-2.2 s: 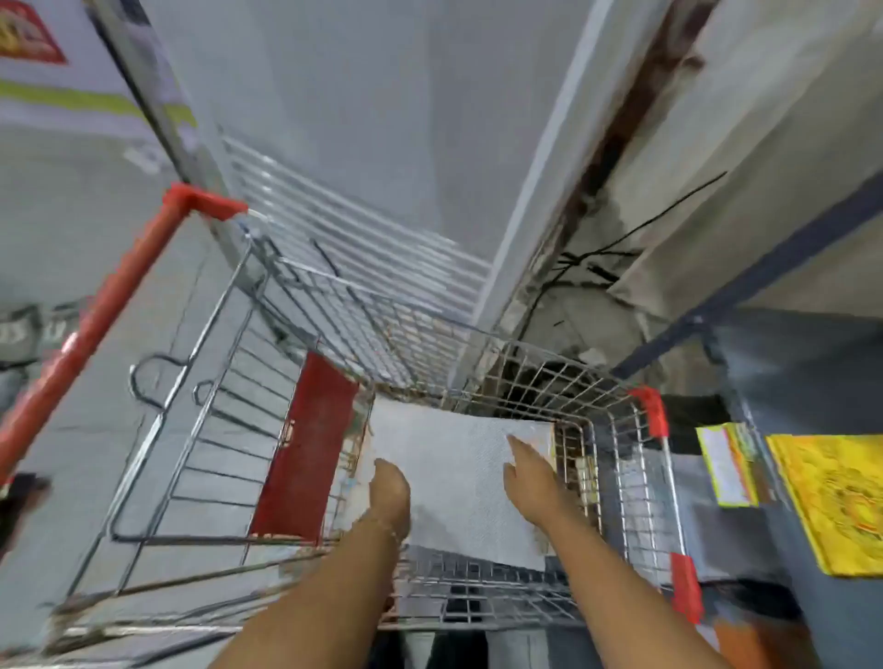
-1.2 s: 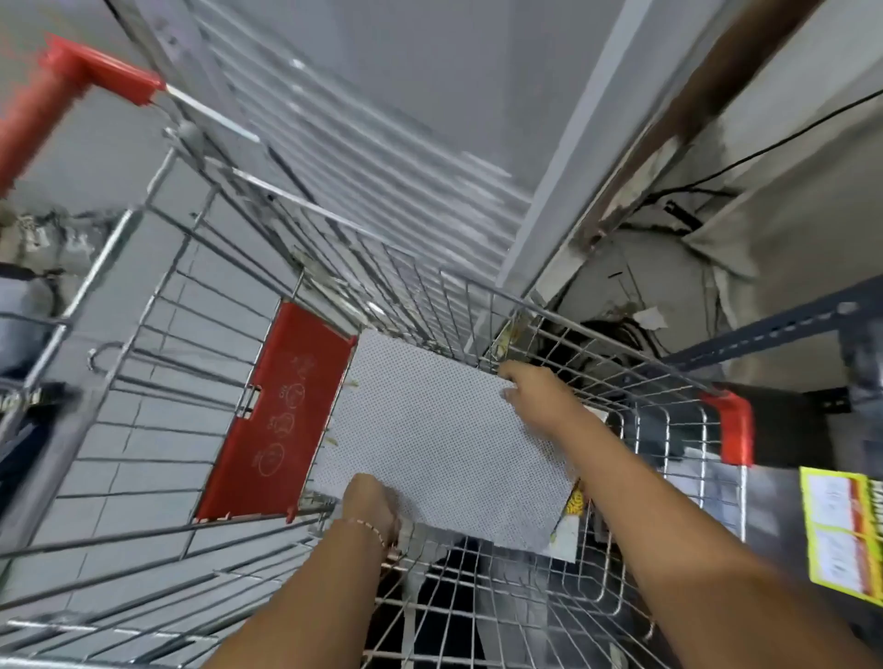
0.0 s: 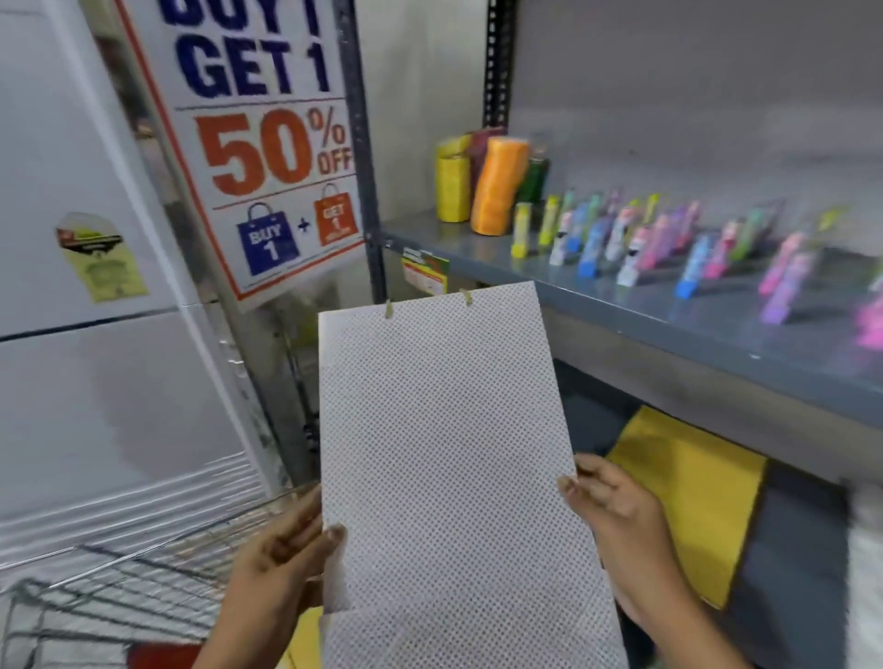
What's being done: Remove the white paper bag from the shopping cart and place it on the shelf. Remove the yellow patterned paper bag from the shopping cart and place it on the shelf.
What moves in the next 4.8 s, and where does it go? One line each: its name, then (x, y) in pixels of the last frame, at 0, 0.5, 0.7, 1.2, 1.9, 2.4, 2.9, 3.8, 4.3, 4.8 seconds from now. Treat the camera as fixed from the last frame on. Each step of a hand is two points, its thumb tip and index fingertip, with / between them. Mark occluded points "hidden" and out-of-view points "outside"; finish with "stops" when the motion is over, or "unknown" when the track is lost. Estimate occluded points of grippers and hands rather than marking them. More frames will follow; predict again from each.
white dotted paper bag: (451, 483) (549, 538) (612, 566) outside outside outside outside hidden hidden hidden
yellow patterned paper bag: (353, 545) (353, 545) (353, 545) (353, 545) (353, 545) (353, 545) (353, 545) (353, 545) (365, 584) (356, 571)
right hand: (561, 482)/(559, 462) (667, 590)/(665, 561) (737, 662)/(730, 634) outside outside outside outside (388, 539)/(381, 538) (408, 594)/(369, 551) (375, 552)/(371, 550)

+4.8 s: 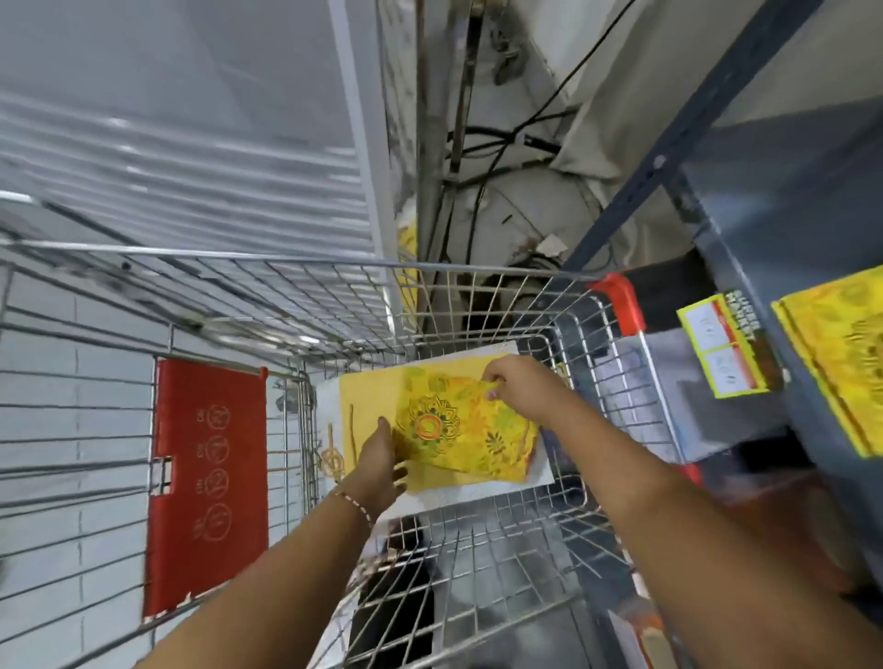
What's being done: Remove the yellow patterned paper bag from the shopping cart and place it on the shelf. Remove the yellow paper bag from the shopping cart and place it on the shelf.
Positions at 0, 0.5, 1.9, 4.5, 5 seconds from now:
yellow patterned paper bag: (465, 423) (747, 516) outside hidden hidden
plain yellow paper bag: (379, 414) (379, 414) (379, 414) (432, 427) (429, 430)
left hand: (387, 419)/(413, 442) (627, 557)/(682, 532) outside (352, 493)/(385, 490) (377, 480)/(401, 490)
right hand: (492, 391)/(486, 382) (815, 560)/(811, 531) outside (443, 371)/(436, 365) (434, 375)/(431, 360)

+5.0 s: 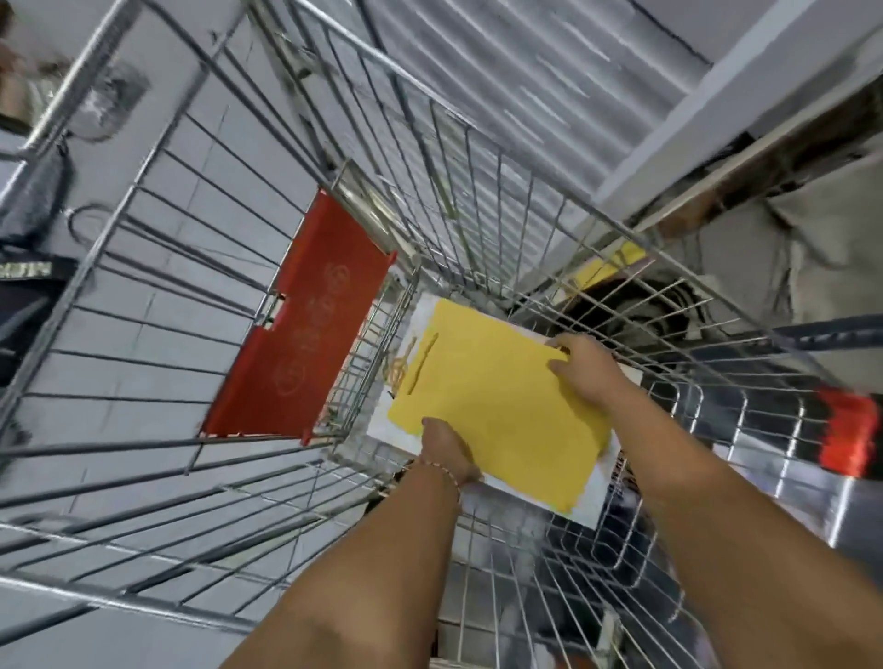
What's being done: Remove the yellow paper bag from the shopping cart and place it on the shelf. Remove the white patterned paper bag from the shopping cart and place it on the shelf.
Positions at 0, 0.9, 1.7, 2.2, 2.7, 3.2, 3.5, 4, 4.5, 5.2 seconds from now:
plain yellow paper bag: (499, 403) hidden hidden outside outside outside outside stops
white patterned paper bag: (504, 486) (504, 486) (504, 486) (504, 486) (504, 486) (504, 486) (504, 486) (504, 486) (495, 401) (524, 397)
left hand: (436, 424)/(448, 443) outside/(705, 662) unknown

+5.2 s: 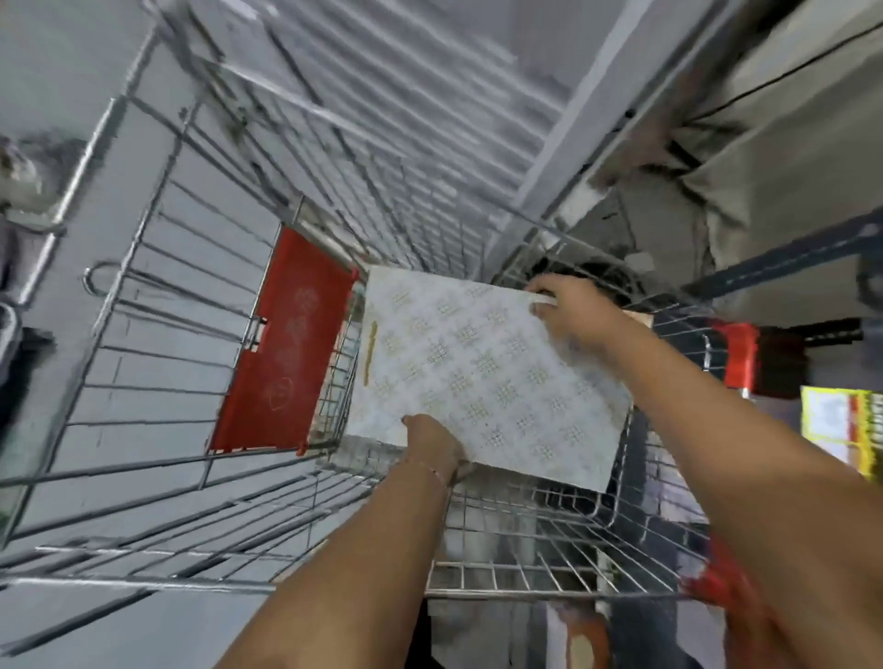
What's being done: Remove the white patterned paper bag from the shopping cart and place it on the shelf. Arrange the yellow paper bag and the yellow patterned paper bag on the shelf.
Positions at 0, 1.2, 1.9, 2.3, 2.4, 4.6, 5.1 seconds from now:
white patterned paper bag: (490, 379) outside outside outside outside outside outside
left hand: (424, 416)/(449, 423) outside outside outside outside outside outside

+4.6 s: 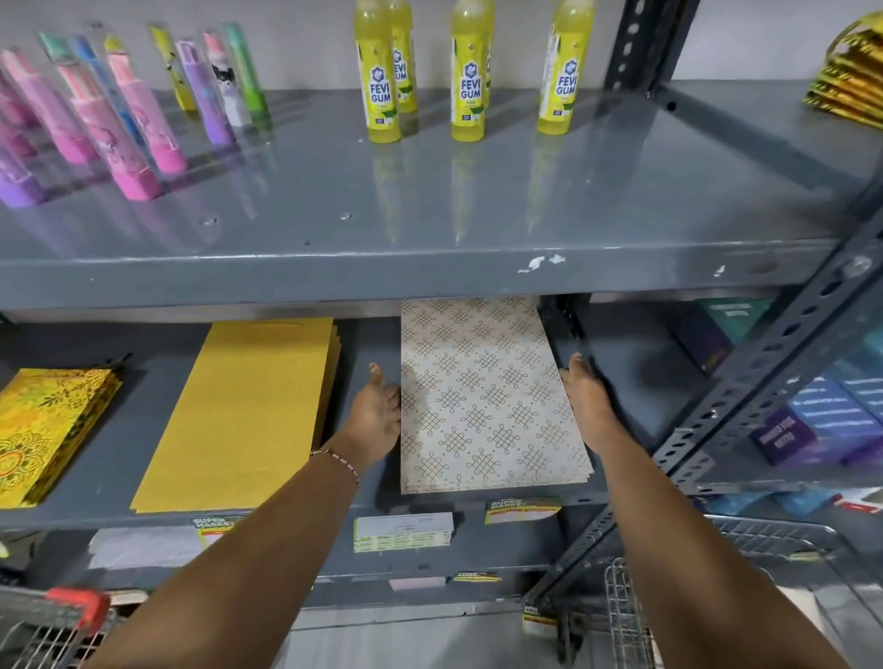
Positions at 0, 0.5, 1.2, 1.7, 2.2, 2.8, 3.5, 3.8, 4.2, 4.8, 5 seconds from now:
yellow patterned paper bag: (44, 430) (44, 430) (44, 430) (44, 430) (44, 430) (44, 430) (44, 430) (54, 436) (65, 436) (58, 442) (52, 442)
plain yellow paper bag: (246, 414) (246, 414) (253, 413) (267, 405) (255, 405) stops
white patterned paper bag: (486, 396) (489, 397) (548, 385) stops
left hand: (378, 363)/(403, 389) (335, 361)/(362, 374) (181, 422)/(191, 413) (194, 421)/(214, 407) (182, 513)/(182, 442) (171, 521)/(184, 460) outside outside outside outside outside

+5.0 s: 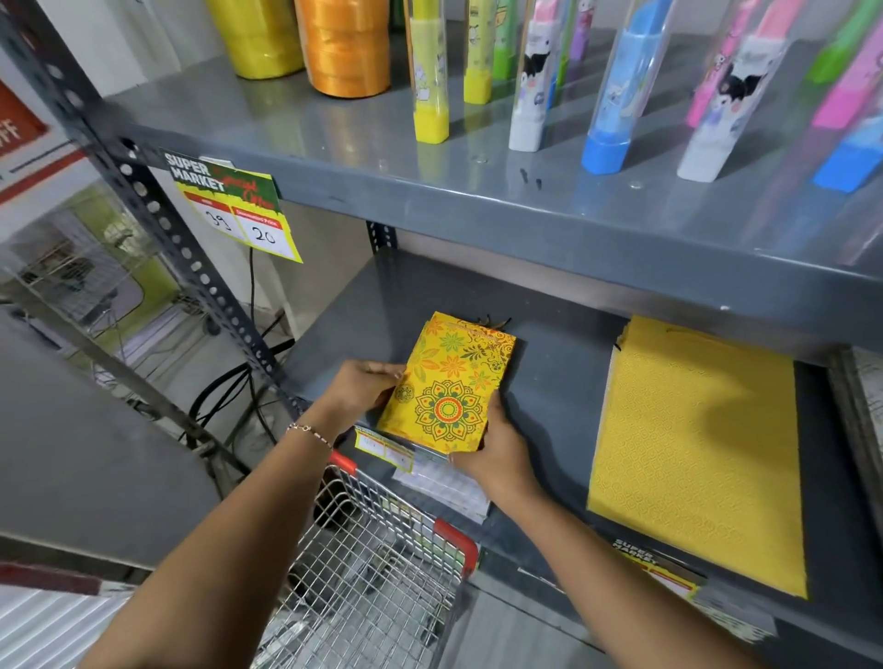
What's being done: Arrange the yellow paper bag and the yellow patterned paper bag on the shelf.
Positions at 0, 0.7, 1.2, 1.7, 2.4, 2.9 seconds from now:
left hand: (399, 381)/(407, 377) (404, 376)/(406, 363) (407, 386)/(408, 366) (402, 441)/(404, 374) (386, 437)/(398, 375) (386, 440)/(397, 378)
right hand: (440, 452)/(485, 386) (449, 450)/(484, 401) (446, 457)/(472, 414) (453, 453)/(484, 401) (453, 452)/(473, 413) (454, 452)/(472, 411)

